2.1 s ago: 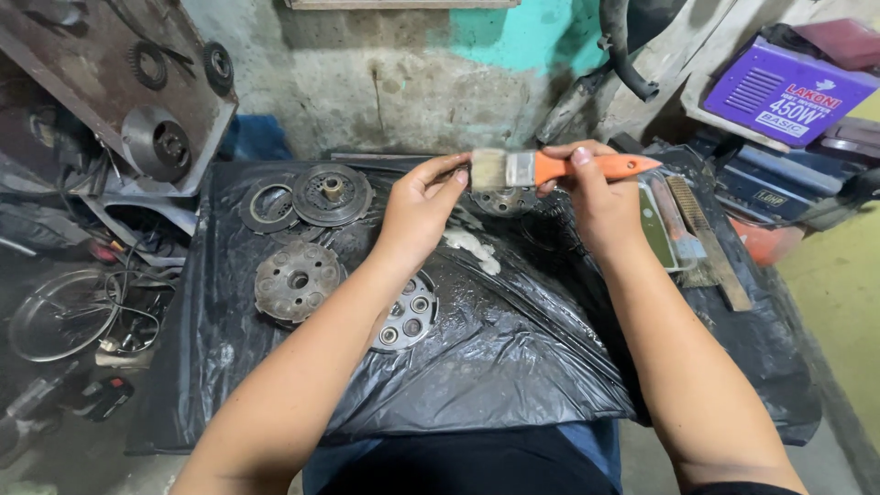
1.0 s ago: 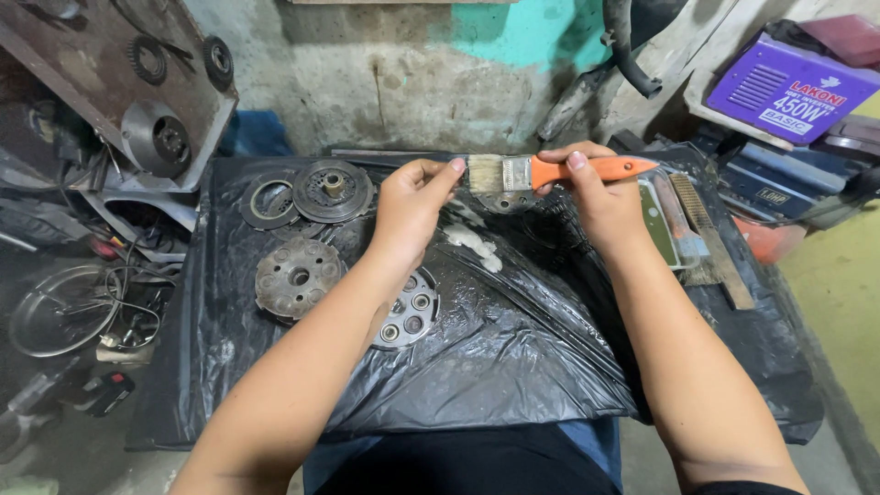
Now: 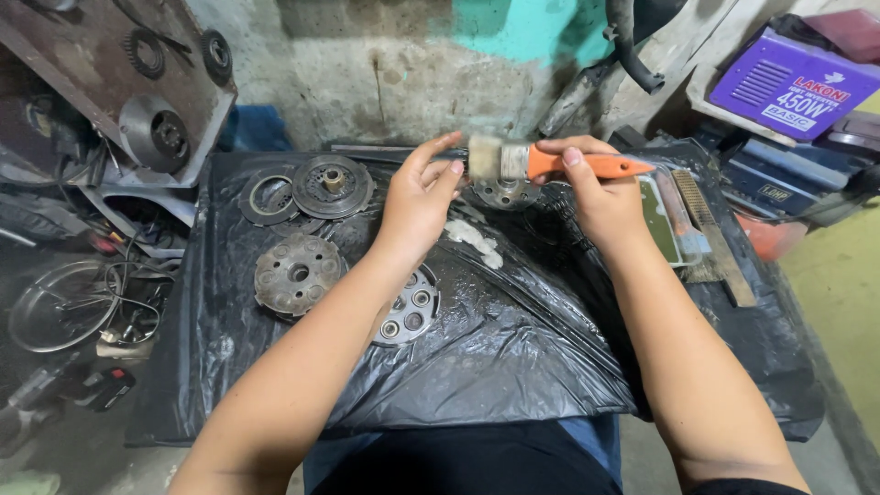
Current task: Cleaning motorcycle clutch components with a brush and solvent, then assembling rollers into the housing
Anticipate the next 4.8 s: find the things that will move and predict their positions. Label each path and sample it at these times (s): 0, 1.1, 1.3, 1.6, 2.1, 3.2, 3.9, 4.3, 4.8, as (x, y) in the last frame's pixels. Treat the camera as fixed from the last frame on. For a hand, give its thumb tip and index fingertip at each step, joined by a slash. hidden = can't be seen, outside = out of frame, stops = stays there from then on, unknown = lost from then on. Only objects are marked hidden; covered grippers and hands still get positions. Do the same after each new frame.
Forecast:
orange-handled paintbrush: (554, 162) (559, 155) (561, 152) (561, 152) (562, 149) (671, 93) (687, 94) (655, 98) (572, 143)
small dark coil spring: (454, 155) (455, 157) (461, 158) (460, 182) (427, 241) hidden hidden hidden (409, 276)
small dark coil spring: hidden hidden hidden hidden hidden (556, 211) (556, 211) (542, 204) (473, 161)
left hand: (458, 163)/(456, 134) (464, 167)/(462, 145) (467, 167)/(460, 145) (487, 183)/(487, 172) (428, 253)/(439, 227) (521, 252)/(505, 242) (546, 224)/(552, 211) (551, 214)/(541, 212) (486, 172)/(490, 159)
right hand: (566, 147)/(541, 142) (572, 141)/(545, 140) (574, 140)/(549, 136) (572, 140)/(549, 134) (573, 140)/(551, 132) (686, 101)/(684, 80) (691, 98)/(691, 75) (660, 105)/(654, 84) (577, 136)/(558, 124)

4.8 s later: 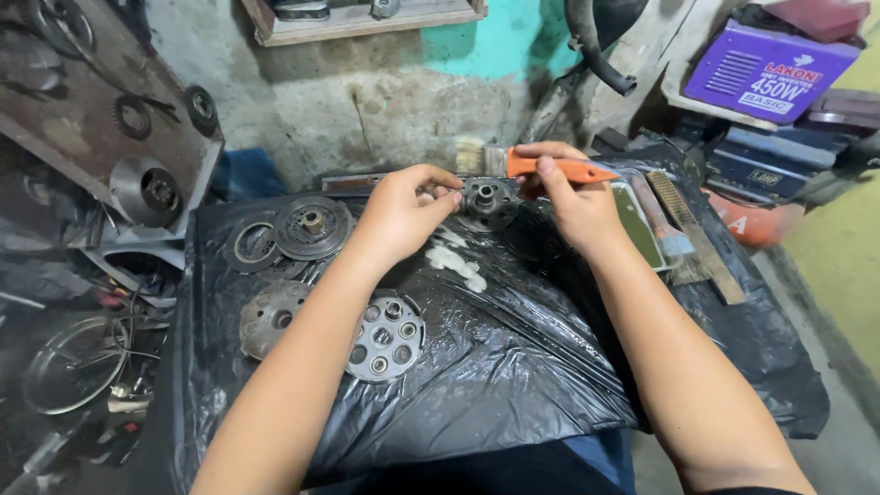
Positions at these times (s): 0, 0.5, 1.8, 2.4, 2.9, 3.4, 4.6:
small dark coil spring: (443, 191) (441, 183) (434, 172) (433, 170) (433, 175) stops
left hand: (454, 202)/(458, 188) (441, 195)/(432, 172) (433, 175)/(431, 157) (429, 177)/(429, 158) (435, 179)/(437, 160) (435, 181)/(430, 157) (437, 180)/(431, 175)
right hand: (536, 158)/(518, 148) (559, 149)/(528, 150) (534, 166)/(510, 161) (533, 167)/(508, 162) (537, 164)/(512, 158) (542, 165)/(514, 166) (546, 160)/(519, 159)

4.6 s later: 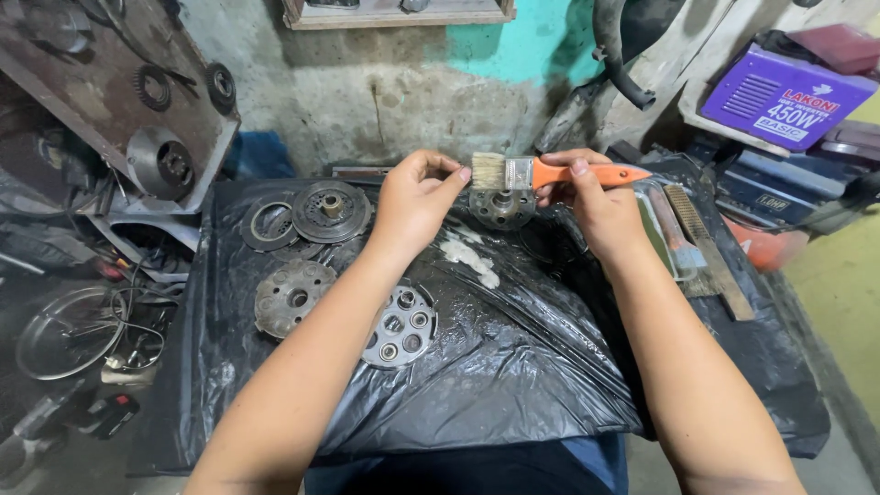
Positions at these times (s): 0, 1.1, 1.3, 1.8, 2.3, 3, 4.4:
small dark coil spring: (462, 173) (460, 162) (460, 168) (450, 201) (423, 298) (423, 310) hidden
left hand: (463, 173)/(457, 168) (466, 168)/(458, 141) (470, 173)/(466, 155) (470, 207)/(467, 206) (425, 309)/(423, 302) (420, 322)/(421, 311) (559, 269)/(551, 260)
right hand: (575, 161)/(545, 159) (575, 160)/(547, 158) (573, 161)/(551, 153) (565, 163)/(544, 155) (549, 170)/(529, 163) (549, 171)/(528, 163) (562, 163)/(547, 153)

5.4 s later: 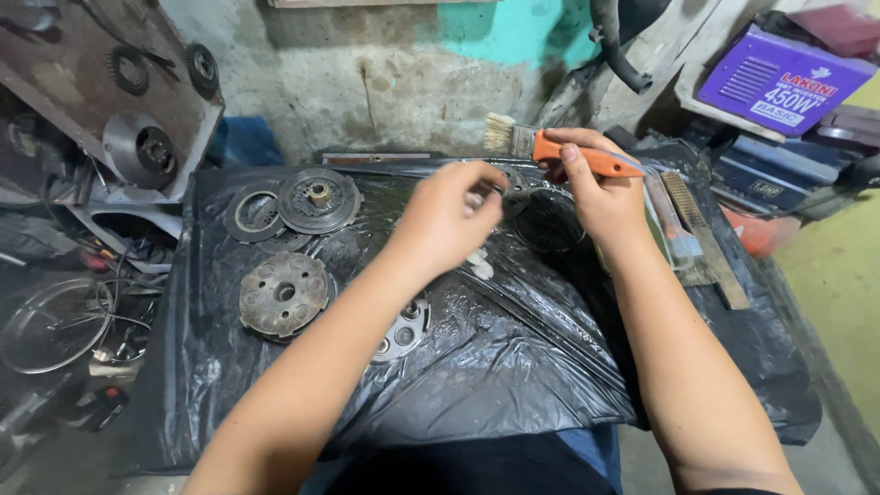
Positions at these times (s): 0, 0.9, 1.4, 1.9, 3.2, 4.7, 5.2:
orange-handled paintbrush: (557, 148) (553, 145) (551, 152) (544, 158) (555, 172) (564, 165) (565, 159)
small dark coil spring: (480, 194) (456, 162) (450, 163) (448, 162) (467, 182) (474, 177) (470, 165)
left hand: (496, 205)/(505, 187) (457, 163)/(459, 145) (456, 162)/(454, 154) (453, 162)/(452, 161) (464, 181)/(466, 178) (461, 178)/(472, 162) (475, 173)/(469, 150)
right hand: (562, 144)/(547, 133) (571, 142)/(549, 129) (574, 142)/(546, 136) (561, 150)/(536, 146) (578, 147)/(547, 160) (590, 138)/(559, 151) (589, 140)/(562, 147)

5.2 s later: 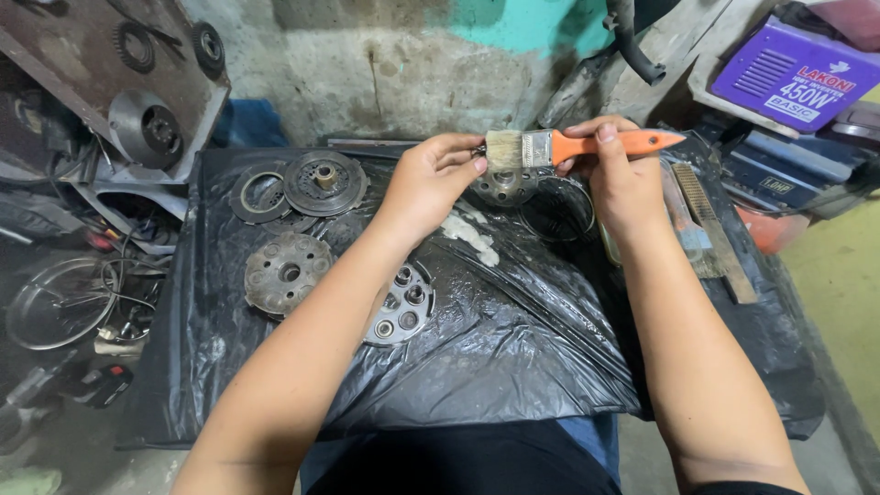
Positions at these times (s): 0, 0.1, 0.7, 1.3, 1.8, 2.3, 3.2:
orange-handled paintbrush: (577, 146) (578, 143) (568, 148) (551, 159) (553, 158) (554, 159) (582, 121)
small dark coil spring: (480, 150) (482, 154) (474, 152) (390, 244) (374, 266) (377, 268) hidden
left hand: (485, 158)/(479, 135) (488, 159)/(484, 135) (477, 160)/(474, 164) (395, 250)/(390, 254) (370, 274)/(372, 270) (375, 274)/(373, 266) (524, 247)/(521, 246)
right hand: (603, 126)/(574, 133) (597, 125)/(574, 131) (586, 130)/(562, 134) (566, 140)/(542, 148) (565, 140)/(541, 144) (566, 141)/(544, 143) (588, 122)/(577, 109)

